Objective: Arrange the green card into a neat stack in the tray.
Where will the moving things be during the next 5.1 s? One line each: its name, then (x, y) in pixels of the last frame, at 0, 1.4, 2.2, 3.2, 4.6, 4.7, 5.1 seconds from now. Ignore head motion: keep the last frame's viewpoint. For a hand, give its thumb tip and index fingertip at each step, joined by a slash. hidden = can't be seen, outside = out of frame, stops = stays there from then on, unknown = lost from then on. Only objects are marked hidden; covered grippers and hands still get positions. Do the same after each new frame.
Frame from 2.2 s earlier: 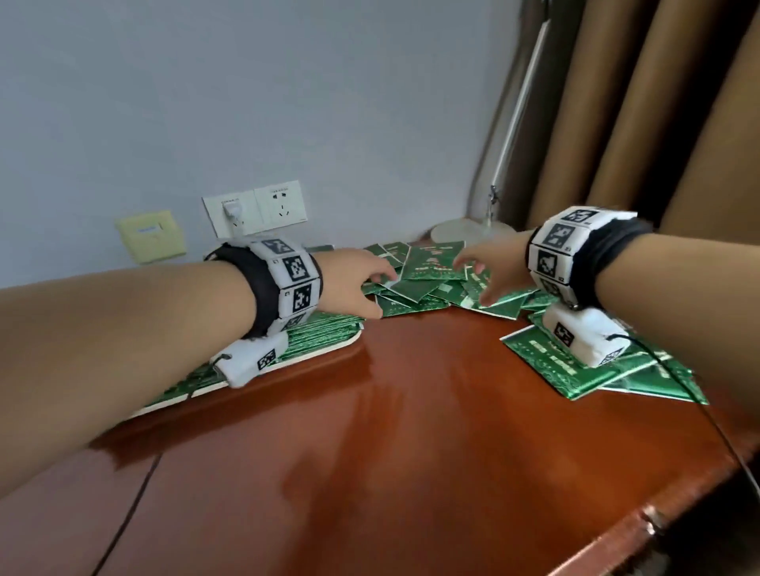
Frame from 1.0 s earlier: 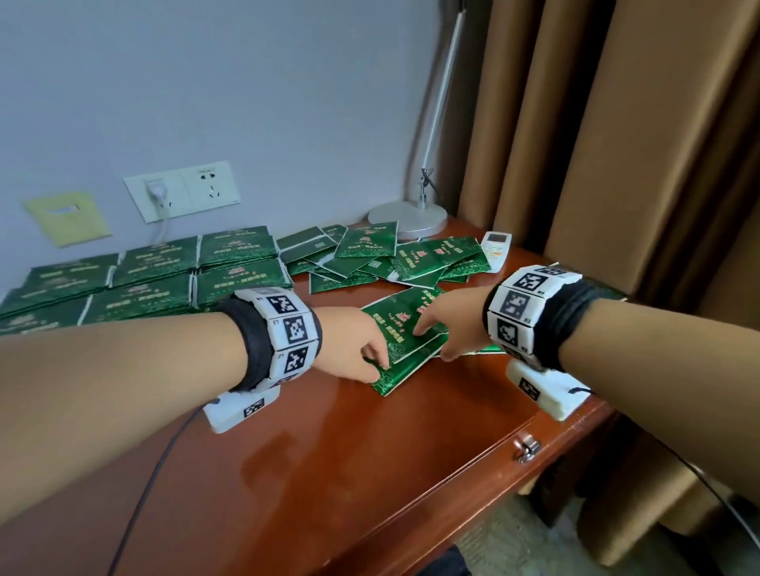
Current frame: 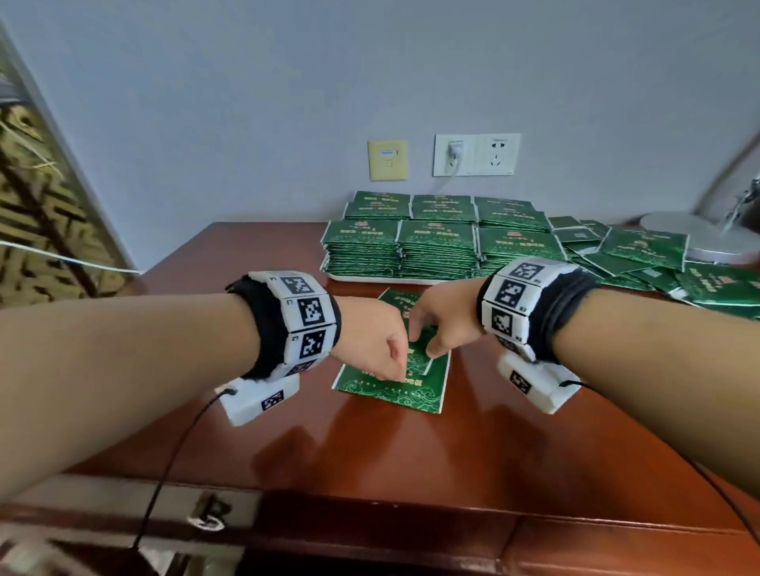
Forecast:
green card with gold lettering: (392, 382) (394, 363) (363, 318) (353, 309) (367, 227) stops
green card with gold lettering: (410, 333) (415, 310) (452, 291) (430, 299) (427, 228) (427, 228) (436, 229)
left hand: (407, 370)/(400, 381) (376, 357)/(374, 338) (364, 317)/(348, 300) (354, 342)/(362, 289) (358, 253)/(372, 214) (358, 254)/(371, 211) (423, 255)/(441, 208)
right hand: (424, 353)/(408, 333) (417, 341)/(427, 291) (458, 271)/(452, 268) (423, 334)/(429, 280) (429, 252)/(418, 212) (431, 252)/(421, 211) (475, 262)/(470, 212)

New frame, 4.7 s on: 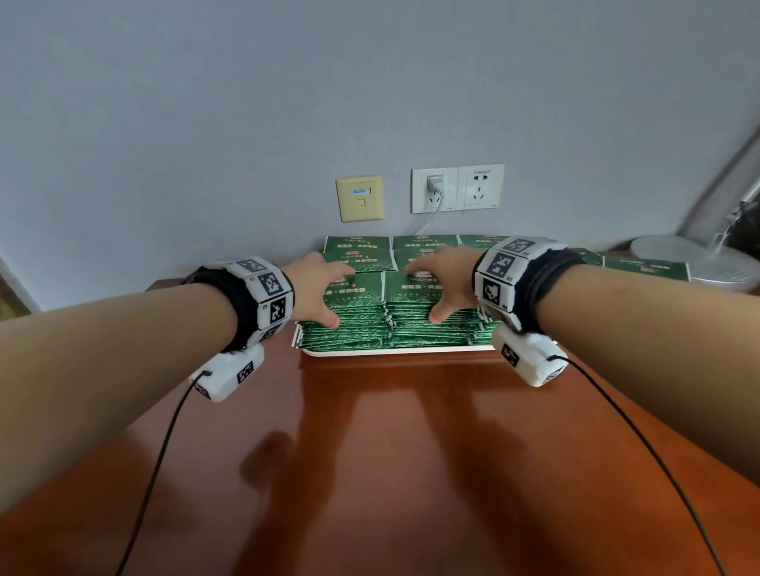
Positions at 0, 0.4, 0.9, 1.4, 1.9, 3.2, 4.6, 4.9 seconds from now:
green card with gold lettering: (351, 287) (344, 287) (335, 287) stops
green card with gold lettering: hidden hidden outside outside (656, 455) (410, 471) (406, 449) (415, 440)
green card with gold lettering: hidden hidden outside outside outside (537, 457) (531, 434) (521, 427)
left hand: (341, 325)/(352, 267) (424, 327)/(438, 265) (693, 416)/(707, 365) outside (579, 404)/(617, 439) (418, 480)/(439, 390) (435, 467)/(396, 378) (434, 463)/(406, 412)
right hand: (431, 318)/(412, 266) (487, 332)/(472, 267) (734, 406)/(729, 351) outside (759, 444)/outside (481, 404)/(511, 383) (497, 458)/(520, 393) (495, 456)/(509, 378)

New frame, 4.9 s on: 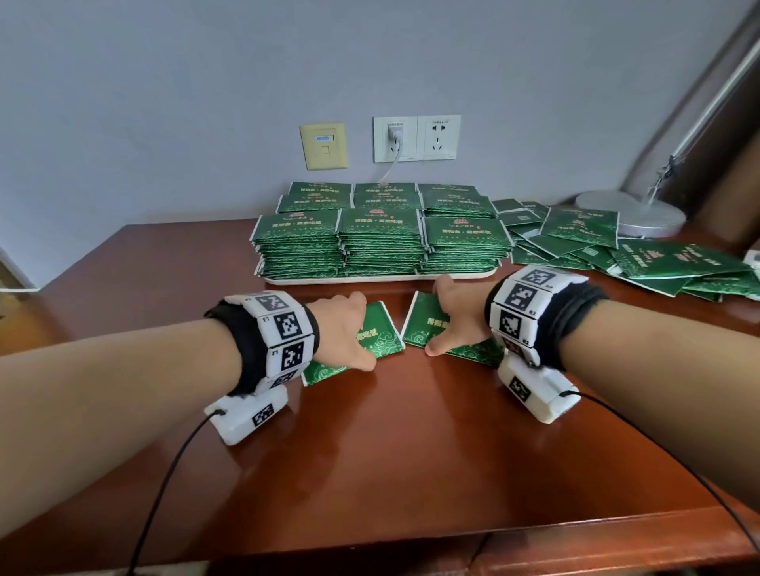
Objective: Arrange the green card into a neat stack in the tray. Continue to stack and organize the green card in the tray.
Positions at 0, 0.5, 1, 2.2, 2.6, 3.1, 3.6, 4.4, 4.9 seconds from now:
green card with gold lettering: (356, 341) (377, 250) (401, 183) hidden hidden (389, 200) stops
green card with gold lettering: (445, 328) (457, 257) (460, 215) (454, 224) (458, 224) stops
left hand: (374, 362)/(353, 324) (386, 285)/(384, 214) (402, 207)/(408, 153) (441, 188)/(451, 167) (601, 252)/(598, 250) (635, 314)/(643, 290) (625, 323)/(620, 313) unknown
right hand: (425, 355)/(444, 297) (450, 303)/(455, 235) (455, 254)/(451, 201) (450, 247)/(462, 191) (599, 287)/(624, 249) (657, 295)/(650, 269) (658, 316)/(660, 320) unknown

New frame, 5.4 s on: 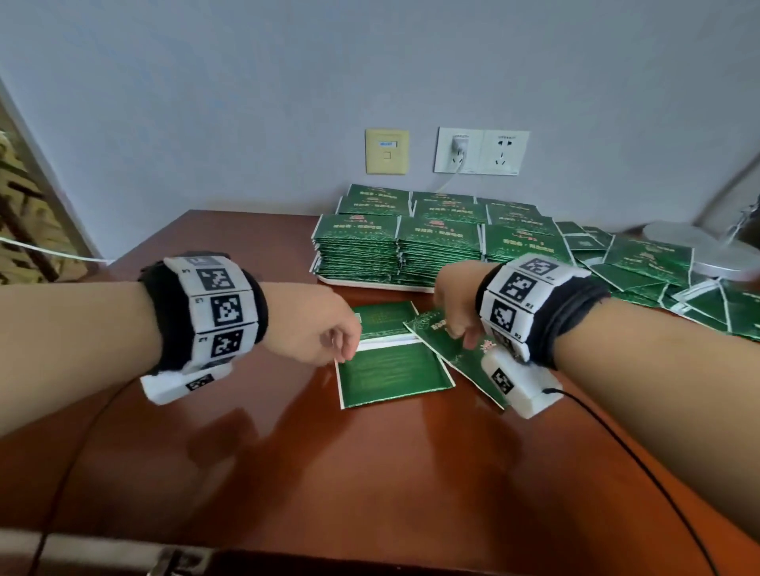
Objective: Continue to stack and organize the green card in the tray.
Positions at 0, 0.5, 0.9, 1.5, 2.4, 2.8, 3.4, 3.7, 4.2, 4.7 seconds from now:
green card with gold lettering: (386, 353) (383, 357) (367, 331) (371, 351) (367, 355) (370, 354) (374, 311) (383, 209) (376, 163) (379, 189)
green card with gold lettering: (465, 350) (477, 358) (476, 360) (478, 351) (466, 337) (481, 353) (465, 309) (458, 217) (450, 166) (431, 191)
left hand: (335, 359)/(340, 365) (374, 349)/(354, 301) (354, 309)/(348, 289) (382, 393)/(381, 319) (380, 388)/(377, 321) (380, 391)/(377, 327) (384, 353)/(390, 284) (384, 247)/(389, 184) (382, 184)/(384, 143) (382, 194)/(395, 184)
right hand: (461, 332)/(452, 319) (450, 355)/(430, 303) (438, 380)/(447, 313) (438, 323)/(443, 305) (457, 369)/(465, 334) (463, 383)/(474, 323) (457, 352)/(456, 285) (460, 263)/(463, 203) (451, 191)/(450, 150) (436, 191)/(430, 181)

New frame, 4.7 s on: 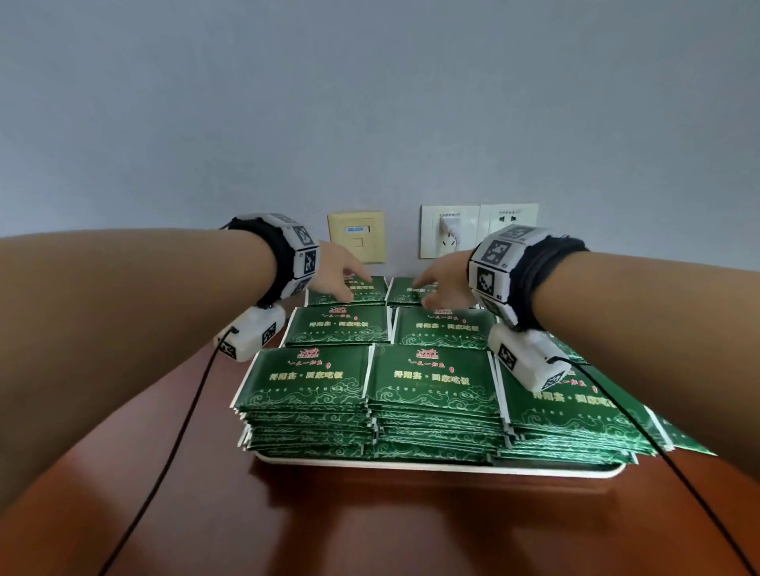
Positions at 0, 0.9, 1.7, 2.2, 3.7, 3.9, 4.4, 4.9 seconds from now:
green card with gold lettering: (418, 291) (437, 293) stops
green card with white stripe: hidden hidden hidden hidden (582, 463) (517, 468) (425, 465) (442, 500)
left hand: (352, 300)/(370, 281) (390, 269)/(425, 279) outside outside outside outside outside outside/(331, 460)
right hand: (425, 295)/(416, 277) (481, 283)/(469, 275) outside outside outside outside outside/(496, 561) outside

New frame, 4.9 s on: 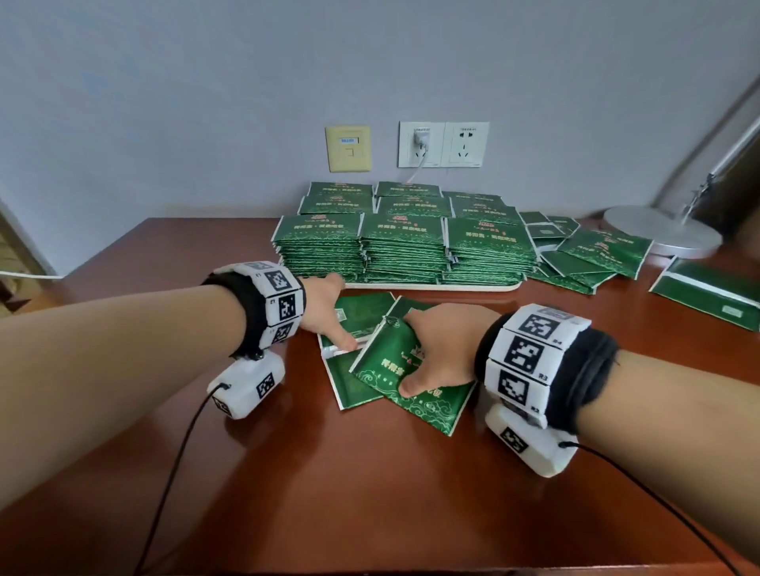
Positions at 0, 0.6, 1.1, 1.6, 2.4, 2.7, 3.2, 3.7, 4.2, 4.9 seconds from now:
green card with gold lettering: (354, 344) (327, 341) (329, 344) (348, 296) (507, 202) (504, 211) (493, 211) (487, 208) stops
green card with gold lettering: (413, 368) (440, 337) (435, 339) (463, 305) (541, 167) (493, 172) (493, 196) (477, 193) stops
green card with white stripe: (409, 338) (422, 365) (422, 365) (422, 365) (422, 365) (422, 365) (422, 365) (422, 365) (429, 360) (437, 352)
green card with white stripe: hidden hidden hidden hidden hidden hidden hidden (568, 253) (562, 263) (579, 291)
left hand: (355, 349)/(336, 283) (314, 362)/(298, 322) (333, 384)/(326, 317) (348, 326)/(355, 263) (502, 215)/(498, 177) (496, 222)/(495, 195) (484, 219)/(476, 199) (477, 235)/(476, 242) (488, 377)/(511, 330) (491, 372)/(511, 325)
right hand: (394, 394)/(412, 351) (421, 343)/(424, 305) (428, 370)/(443, 331) (458, 332)/(465, 301) (541, 186)/(566, 173) (501, 190)/(506, 176) (474, 196)/(462, 175) (534, 206)/(526, 191) (575, 304)/(574, 269) (588, 343)/(598, 350)

